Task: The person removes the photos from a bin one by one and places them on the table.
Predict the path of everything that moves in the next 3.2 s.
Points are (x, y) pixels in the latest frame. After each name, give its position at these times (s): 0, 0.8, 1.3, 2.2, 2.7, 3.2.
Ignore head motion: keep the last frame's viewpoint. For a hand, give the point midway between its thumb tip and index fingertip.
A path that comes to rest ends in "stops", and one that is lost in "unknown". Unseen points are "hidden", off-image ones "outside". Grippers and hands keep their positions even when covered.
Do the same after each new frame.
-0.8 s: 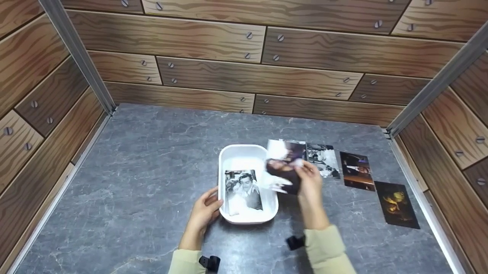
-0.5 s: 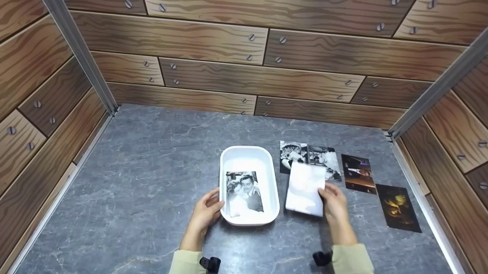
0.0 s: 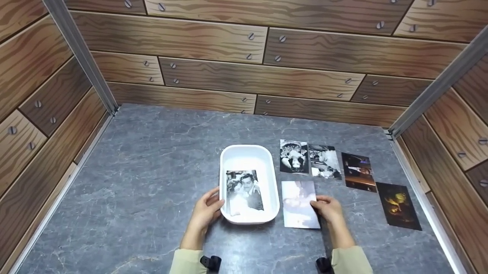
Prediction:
right hand: (317, 202) (320, 200) (317, 175) (259, 181) (257, 185) (258, 185)

